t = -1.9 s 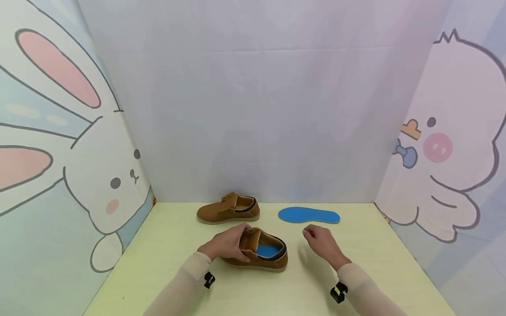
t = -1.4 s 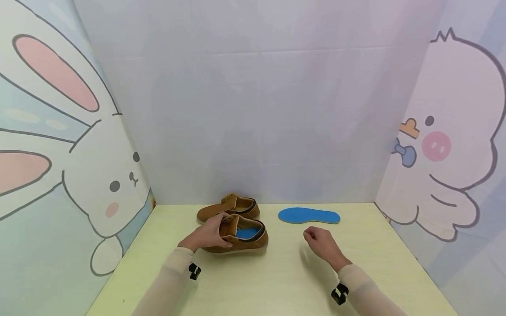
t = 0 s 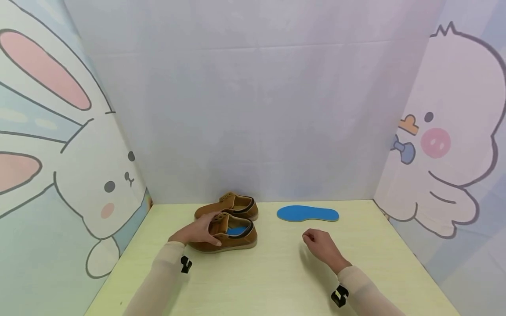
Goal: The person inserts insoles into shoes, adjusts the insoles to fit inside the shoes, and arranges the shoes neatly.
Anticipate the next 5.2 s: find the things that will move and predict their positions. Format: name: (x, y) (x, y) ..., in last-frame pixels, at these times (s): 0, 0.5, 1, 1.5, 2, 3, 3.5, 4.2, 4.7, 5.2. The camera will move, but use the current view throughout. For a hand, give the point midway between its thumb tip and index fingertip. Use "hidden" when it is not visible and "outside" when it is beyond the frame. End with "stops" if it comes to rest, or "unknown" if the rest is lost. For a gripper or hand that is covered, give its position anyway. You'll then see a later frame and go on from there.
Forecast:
brown leather shoe: (228, 206) (228, 206) (233, 207) (234, 206) (234, 206) (233, 206) (231, 201) (252, 196) (283, 206) (296, 225)
left hand: (220, 229) (225, 201) (229, 201) (231, 202) (229, 205) (227, 207) (227, 200) (250, 194) (280, 204) (295, 221)
right hand: (304, 241) (305, 244) (309, 244) (309, 245) (308, 246) (306, 244) (306, 244) (313, 243) (303, 257) (293, 272)

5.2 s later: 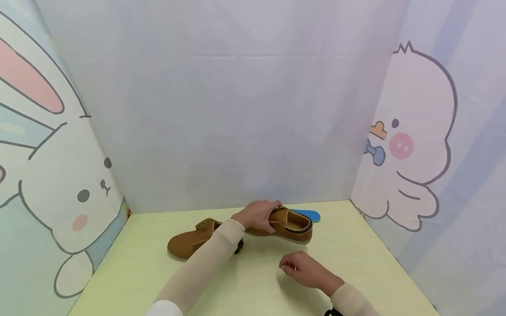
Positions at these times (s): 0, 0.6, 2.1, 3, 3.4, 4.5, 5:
brown leather shoe: (281, 226) (290, 233) (288, 246) (278, 253) (278, 257) (272, 255) (272, 255)
left hand: (280, 222) (289, 230) (288, 250) (282, 248) (285, 247) (257, 240) (253, 252)
right hand: (280, 273) (282, 275) (285, 261) (294, 245) (297, 243) stops

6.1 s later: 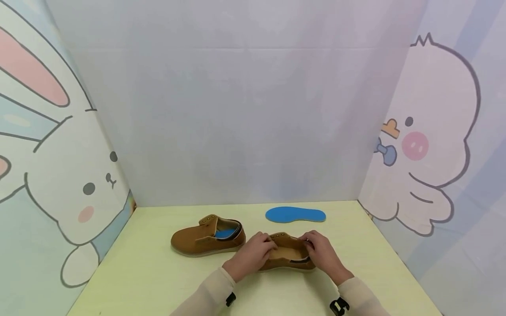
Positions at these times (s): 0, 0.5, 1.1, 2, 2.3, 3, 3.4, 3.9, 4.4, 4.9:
blue insole: (296, 214) (296, 214) (296, 214) (296, 214) (296, 214) (296, 214) (295, 214) (296, 214) (301, 222) (302, 225)
right hand: (303, 246) (303, 246) (288, 238) (289, 243) (289, 243) (291, 225) (306, 217) (312, 224) (318, 237) (316, 234)

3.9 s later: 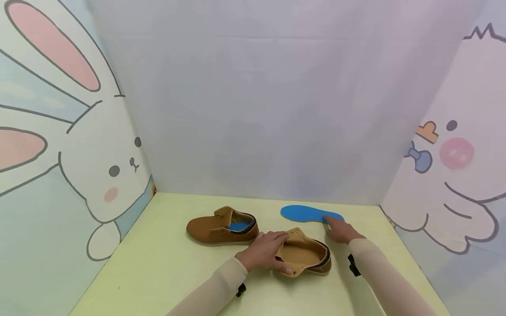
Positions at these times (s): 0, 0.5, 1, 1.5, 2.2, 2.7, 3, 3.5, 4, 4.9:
blue insole: (312, 214) (317, 223) (318, 227) (318, 228) (321, 228) (324, 219) (326, 216) (324, 230) (317, 243) (310, 246)
right hand: (329, 226) (334, 241) (332, 238) (326, 236) (329, 235) (336, 230) (343, 226) (344, 237) (338, 243) (328, 250)

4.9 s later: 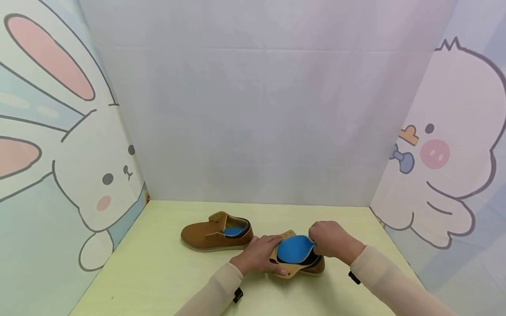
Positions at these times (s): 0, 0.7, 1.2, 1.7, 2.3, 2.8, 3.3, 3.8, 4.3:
right hand: (321, 249) (318, 249) (318, 251) (319, 251) (316, 250) (318, 252) (315, 255) (311, 248) (309, 252)

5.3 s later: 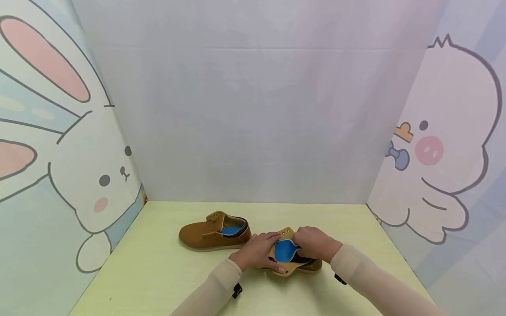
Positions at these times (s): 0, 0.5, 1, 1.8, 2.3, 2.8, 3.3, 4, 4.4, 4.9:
blue insole: (292, 249) (289, 250) (283, 252) stops
right hand: (301, 255) (297, 256) (289, 256) (280, 257) (279, 258) (281, 255) (283, 256) (284, 262) (290, 267) (293, 266)

